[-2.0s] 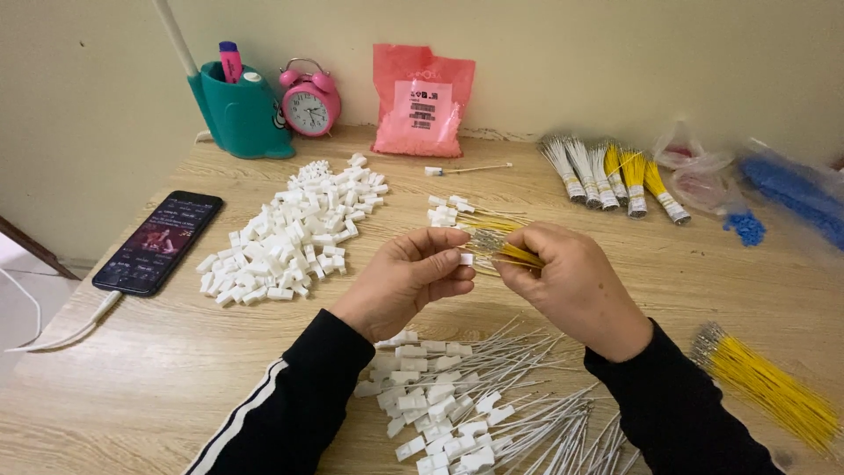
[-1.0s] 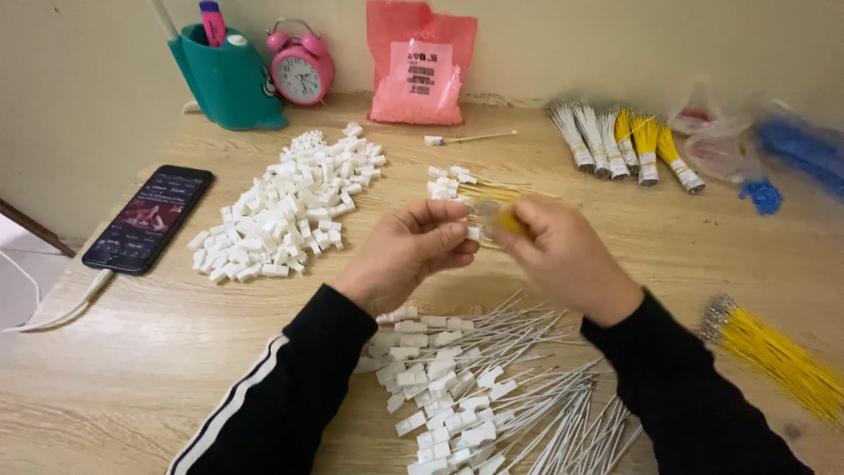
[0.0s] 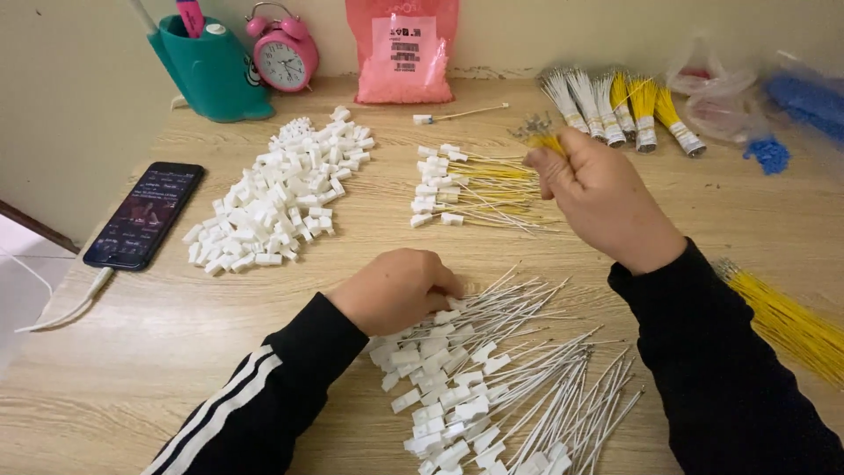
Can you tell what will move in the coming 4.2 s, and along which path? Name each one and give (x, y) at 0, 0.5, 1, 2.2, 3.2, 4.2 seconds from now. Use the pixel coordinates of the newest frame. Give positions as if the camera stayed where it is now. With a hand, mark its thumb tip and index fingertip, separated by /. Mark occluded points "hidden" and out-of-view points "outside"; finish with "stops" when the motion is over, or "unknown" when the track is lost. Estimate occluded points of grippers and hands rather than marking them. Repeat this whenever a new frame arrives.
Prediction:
bunch of yellow wires: (550, 142) (522, 179) (501, 190) (520, 177) (504, 192) (496, 202)
white connector with wire: (455, 303) (467, 248) (461, 208) (449, 208) (449, 205) (458, 210)
left hand: (446, 305)/(457, 296) (468, 258)/(481, 243) (454, 211)/(457, 196) (438, 200)/(447, 189) (434, 195)/(442, 189) (443, 196)/(449, 192)
right hand: (533, 140)/(542, 184) (496, 192)/(511, 214) (487, 207)/(489, 215) (494, 201)/(490, 197) (486, 206)/(489, 204) (483, 215)/(482, 206)

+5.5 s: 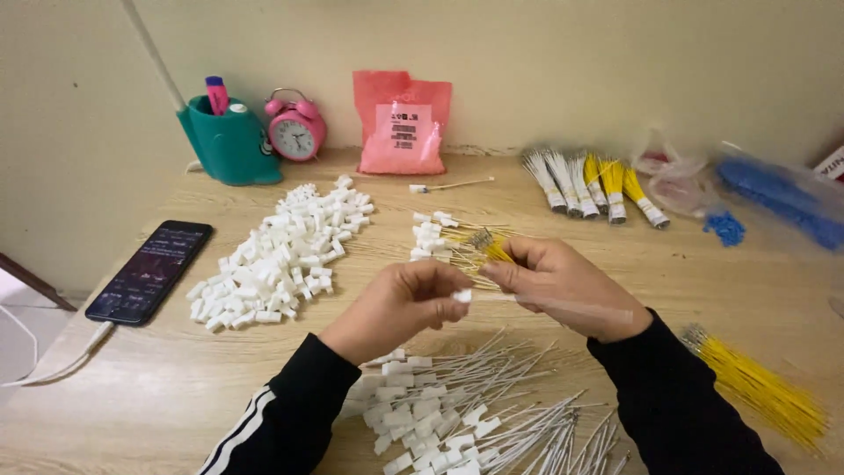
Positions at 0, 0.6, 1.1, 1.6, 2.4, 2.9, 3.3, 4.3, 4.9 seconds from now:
bunch of yellow wires: (496, 249) (483, 264) (485, 253) (497, 253) (499, 257) (493, 262) (489, 264) (604, 176) (546, 209)
white connector with wire: (462, 296) (454, 287) (450, 276) (450, 273) (444, 269) (452, 277) (454, 278) (422, 262) hidden
left hand: (467, 314)/(469, 287) (456, 290)/(456, 278) (453, 276)/(454, 271) (442, 266)/(452, 260) (436, 265)/(437, 248) (443, 275)/(440, 255) (447, 277)/(443, 261) (440, 273)/(436, 239) (434, 358)/(425, 356)
right hand: (485, 262)/(497, 284) (474, 277)/(483, 289) (473, 265)/(479, 285) (485, 270)/(481, 270) (492, 278)/(494, 280) (485, 277)/(485, 282) (475, 281)/(485, 290) (585, 178)/(580, 194) (530, 217)/(541, 235)

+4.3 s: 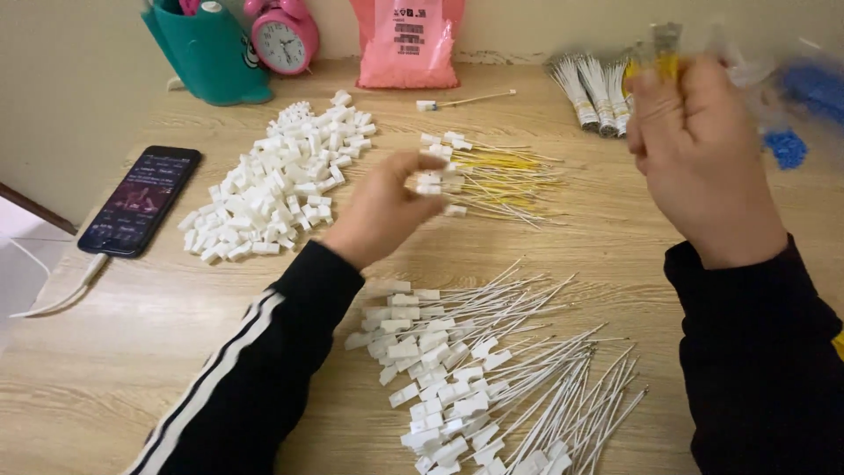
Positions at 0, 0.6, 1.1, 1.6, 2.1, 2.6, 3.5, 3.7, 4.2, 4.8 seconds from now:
bunch of yellow wires: (667, 69) (583, 118) (569, 129) (561, 135) (546, 161) (538, 168) (539, 167) (537, 171) (528, 179) (512, 187)
white connector with wire: hidden hidden (453, 299) (445, 295) (468, 201) (463, 191) (457, 186) (458, 187) (463, 189) (471, 197)
left hand: (450, 202)/(446, 163) (442, 294)/(433, 292) (448, 301)/(452, 293) (433, 306)/(458, 300) (468, 218)/(479, 194) (455, 189)/(464, 167) (449, 189)/(455, 162) (449, 188)/(455, 163) (452, 189)/(455, 165) (461, 197)/(462, 176)
right hand: (642, 71)/(630, 97) (562, 128)/(574, 153) (548, 139)/(551, 161) (541, 145)/(565, 179) (507, 180)/(520, 198) (505, 192)/(502, 196) (510, 190)/(513, 195) (517, 193)/(520, 198) (505, 199)/(505, 201) (495, 200)/(495, 197)

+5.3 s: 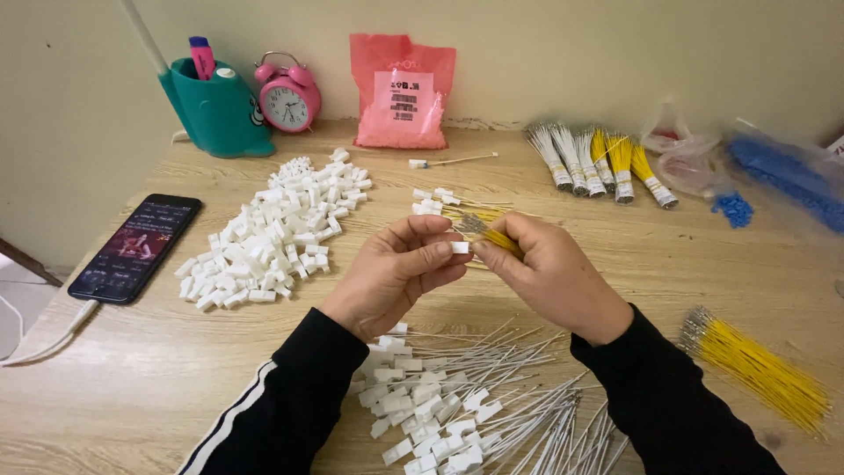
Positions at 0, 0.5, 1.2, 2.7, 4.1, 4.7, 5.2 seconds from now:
bunch of yellow wires: (497, 237) (497, 241) (639, 151) (498, 239) (502, 235) (492, 243) (491, 233)
white connector with wire: (459, 247) (461, 248) (423, 229) hidden hidden hidden hidden
left hand: (450, 247)/(450, 226) (453, 248)/(452, 228) (429, 242)/(431, 203) (458, 243)/(462, 240) (444, 233)/(455, 232) (450, 235)/(452, 234) (457, 232)/(457, 231)
right hand: (485, 249)/(484, 256) (481, 243)/(488, 254) (618, 145)/(599, 159) (485, 246)/(487, 260) (484, 250)/(493, 257) (482, 253)/(478, 255) (479, 245)/(482, 249)

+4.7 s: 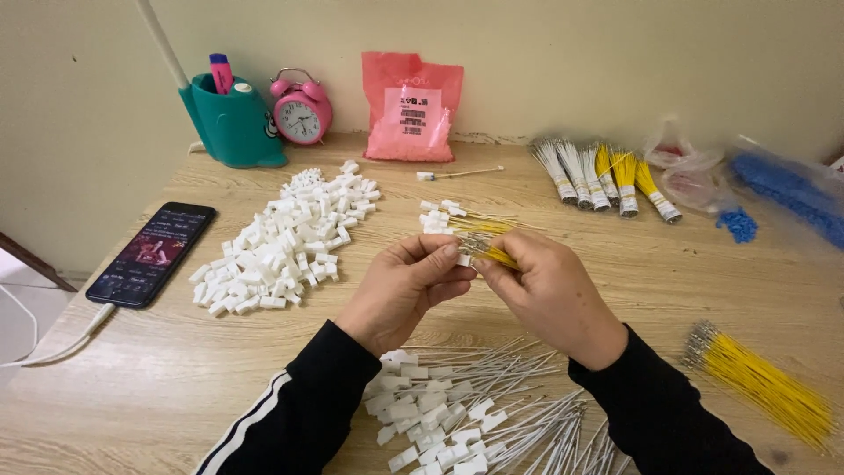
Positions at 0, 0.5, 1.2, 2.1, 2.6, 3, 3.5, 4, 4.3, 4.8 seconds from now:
bunch of yellow wires: (498, 255) (498, 245) (622, 225) (510, 235) (496, 248) (498, 247) (505, 246) (510, 246) (508, 245) (501, 252)
white connector with wire: hidden hidden hidden (435, 255) (453, 269) (458, 267) (456, 261) stops
left hand: (458, 246)/(460, 245) (465, 243)/(465, 242) (419, 244)/(422, 231) (430, 268)/(441, 249) (453, 255)/(456, 250) (454, 257)/(457, 255) (446, 255)/(456, 248) (444, 261)/(449, 249) stops
right hand: (489, 264)/(485, 266) (486, 256)/(489, 260) (609, 214)/(597, 224) (484, 238)/(499, 267) (477, 264)/(484, 277) (475, 261)/(477, 267) (478, 262)/(477, 262) (483, 264)/(489, 262) (491, 264)/(494, 265) (486, 266)/(489, 268)

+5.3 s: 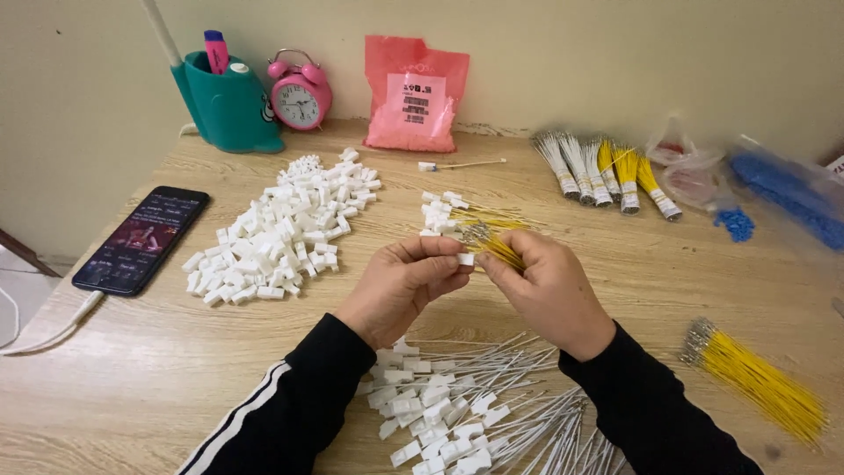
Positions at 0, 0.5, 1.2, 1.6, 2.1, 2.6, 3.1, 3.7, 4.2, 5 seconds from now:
bunch of yellow wires: (501, 248) (517, 227) (535, 213) (577, 227) (546, 236) (504, 236) (510, 238) (502, 245) (497, 249) (572, 197)
white connector with wire: hidden hidden (395, 340) (412, 305) (459, 263) (451, 244) (449, 240) (450, 245) (457, 251) (450, 246)
left hand: (459, 262)/(461, 249) (457, 253)/(456, 237) (387, 350)/(396, 332) (403, 311)/(411, 303) (460, 270)/(462, 254) (450, 236)/(454, 232) (440, 241)/(448, 225) (448, 249)/(451, 227) (457, 255)/(460, 237) (449, 250)/(450, 228)
right hand: (489, 257)/(487, 260) (501, 225)/(497, 237) (526, 212)/(523, 241) (572, 226)/(548, 228) (536, 238)/(517, 246) (486, 240)/(484, 249) (489, 248)/(495, 253) (491, 251)/(492, 250) (484, 257)/(486, 254) (553, 198)/(539, 211)

